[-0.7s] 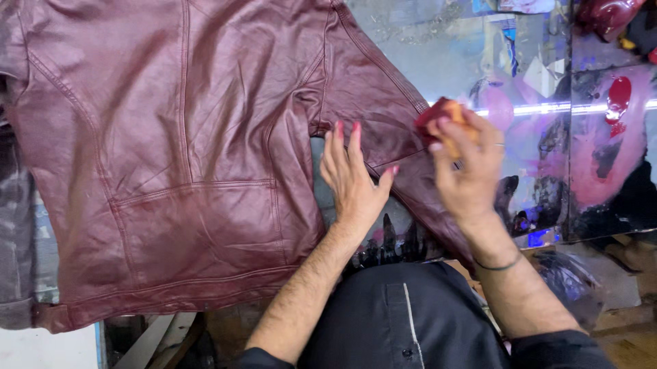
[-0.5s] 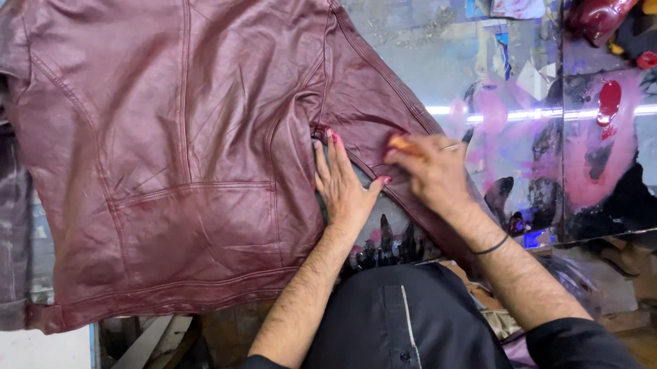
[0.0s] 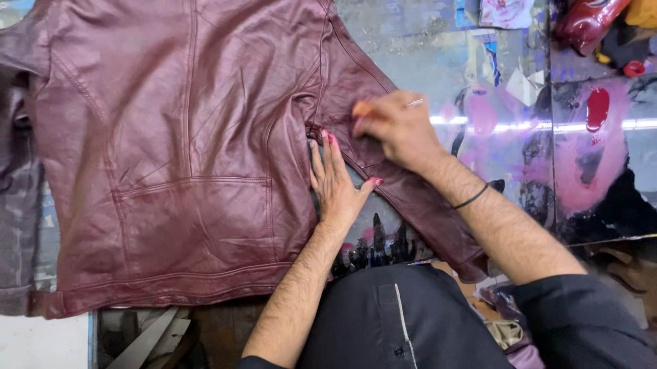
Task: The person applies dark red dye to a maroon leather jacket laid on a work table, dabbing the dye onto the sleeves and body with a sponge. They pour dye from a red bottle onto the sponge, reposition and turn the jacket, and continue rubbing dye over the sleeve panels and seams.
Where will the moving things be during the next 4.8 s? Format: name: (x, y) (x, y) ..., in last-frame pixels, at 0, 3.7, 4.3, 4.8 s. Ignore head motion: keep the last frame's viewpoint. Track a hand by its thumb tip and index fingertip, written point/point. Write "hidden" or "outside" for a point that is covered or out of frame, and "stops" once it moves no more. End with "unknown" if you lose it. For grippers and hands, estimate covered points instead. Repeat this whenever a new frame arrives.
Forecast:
dye-stained orange sponge: (362, 111) (571, 191) (562, 160) (338, 50)
left hand: (378, 182)/(329, 135) (341, 163)/(327, 139) (313, 38)/(317, 4) (310, 56)/(316, 4)
right hand: (383, 127)/(366, 123) (570, 230)/(642, 224) (550, 166)/(566, 161) (345, 58)/(335, 43)

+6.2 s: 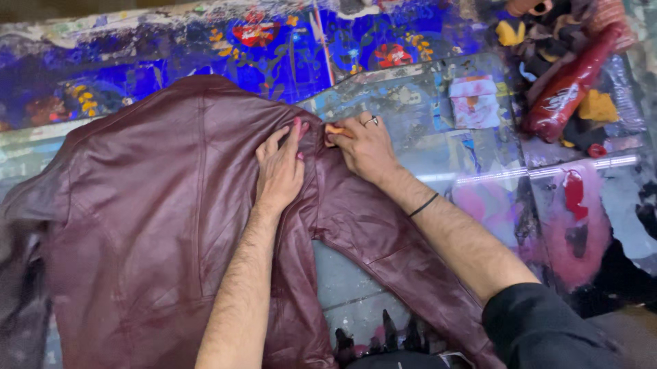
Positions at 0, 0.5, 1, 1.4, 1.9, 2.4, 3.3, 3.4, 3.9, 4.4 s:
maroon leather jacket: (205, 231) (205, 231) (205, 231) (208, 206) (218, 228) (219, 261) (147, 171) (156, 194) (153, 203) (156, 212)
dye-stained orange sponge: (335, 132) (501, 205) (555, 262) (561, 259) stops
left hand: (299, 157)/(294, 118) (316, 131)/(305, 98) unknown
right hand: (337, 151)/(323, 146) (489, 218)/(512, 209) (557, 283)/(564, 269) (538, 312)/(559, 306) (523, 318)/(526, 313) (515, 301)/(547, 299) (463, 248)/(494, 231) (466, 262)/(498, 242) (469, 259)/(485, 234) (474, 253)/(486, 235)

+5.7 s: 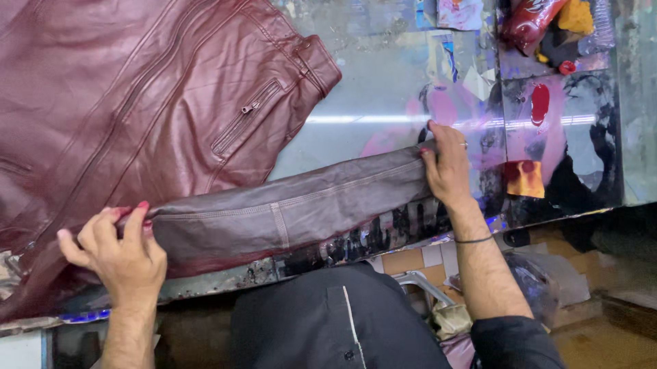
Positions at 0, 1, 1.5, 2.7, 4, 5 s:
dye-stained orange sponge: (525, 178) (525, 178) (525, 178) (527, 174) (527, 162) (428, 197)
left hand: (146, 228)/(146, 218) (260, 230)/(263, 215) (311, 243)/(314, 204) (395, 205)/(406, 170) (394, 198)/(411, 172) (376, 204)/(382, 153)
right hand: (427, 149)/(435, 124) (307, 250)/(297, 205) (447, 184)/(470, 159) (519, 174)/(538, 159) (534, 165)/(531, 158) (424, 212)/(428, 200)

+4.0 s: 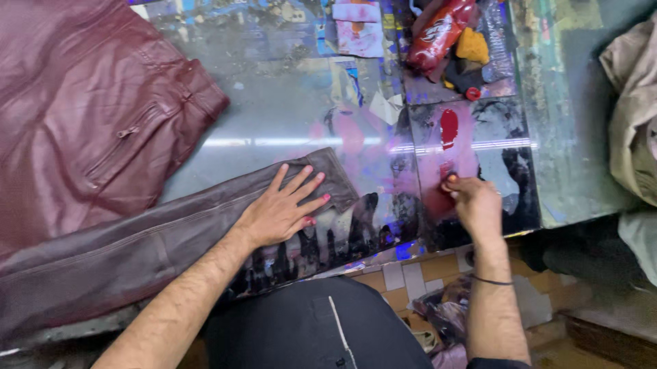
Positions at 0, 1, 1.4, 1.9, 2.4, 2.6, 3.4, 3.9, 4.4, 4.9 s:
dye-stained orange sponge: (450, 184) (338, 222) (329, 195) (337, 207) (357, 212) (319, 204) (318, 178) (301, 190) (296, 204) (319, 196)
left hand: (311, 224)/(327, 196) (292, 230)/(290, 178) (294, 236)/(290, 179) (295, 234)/(293, 179) (294, 196)/(311, 167) (295, 186)/(313, 157) (293, 183)/(305, 144) (298, 177)/(300, 137) (298, 182)/(306, 146) (301, 183)/(307, 143)
right hand: (456, 188)/(453, 181) (336, 238)/(336, 226) (323, 209)/(320, 201) (337, 223)/(331, 211) (349, 223)/(361, 211) (325, 215)/(322, 203) (321, 191)/(317, 183) (316, 197)/(308, 187) (318, 213)/(307, 202) (336, 210)/(325, 197)

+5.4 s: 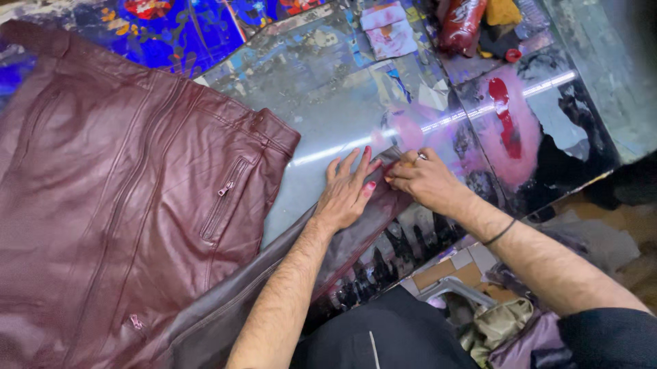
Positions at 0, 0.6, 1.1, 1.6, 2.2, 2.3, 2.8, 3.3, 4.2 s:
dye-stained orange sponge: (391, 178) (401, 194) (380, 177) (380, 158) (376, 167) (384, 171) (381, 167) (395, 159) (407, 188)
left hand: (371, 187)/(366, 148) (369, 191)/(370, 153) (389, 215)/(358, 177) (387, 212)/(356, 173) (388, 207)/(360, 150) (386, 207)/(362, 151) (387, 208)/(368, 153) (391, 209)/(370, 153) (383, 221)/(361, 179)
right hand: (401, 190)/(390, 183) (419, 198)/(402, 196) (402, 186)/(382, 181) (399, 166)/(383, 165) (402, 173)/(383, 173) (403, 177)/(385, 177) (401, 174)/(380, 171) (415, 164)/(398, 169) (420, 193)/(412, 187)

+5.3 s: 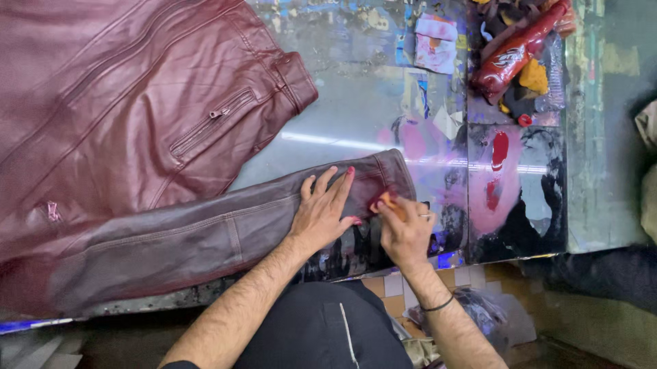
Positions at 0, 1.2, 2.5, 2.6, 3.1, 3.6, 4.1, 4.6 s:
dye-stained orange sponge: (383, 202) (485, 205) (489, 195) (499, 195) (457, 222) (347, 216) (344, 217) (379, 208)
left hand: (355, 223)/(350, 169) (297, 243)/(296, 208) (295, 240)/(289, 200) (297, 238)/(292, 198) (308, 237)/(311, 196) (310, 244)/(312, 189) (313, 245)/(314, 190) (315, 245)/(319, 189)
right hand: (393, 209)/(389, 198) (477, 213)/(487, 202) (493, 204)/(495, 195) (492, 208)/(497, 196) (455, 224)/(468, 213) (350, 225)/(345, 218) (362, 226)/(353, 217) (367, 220)/(367, 210)

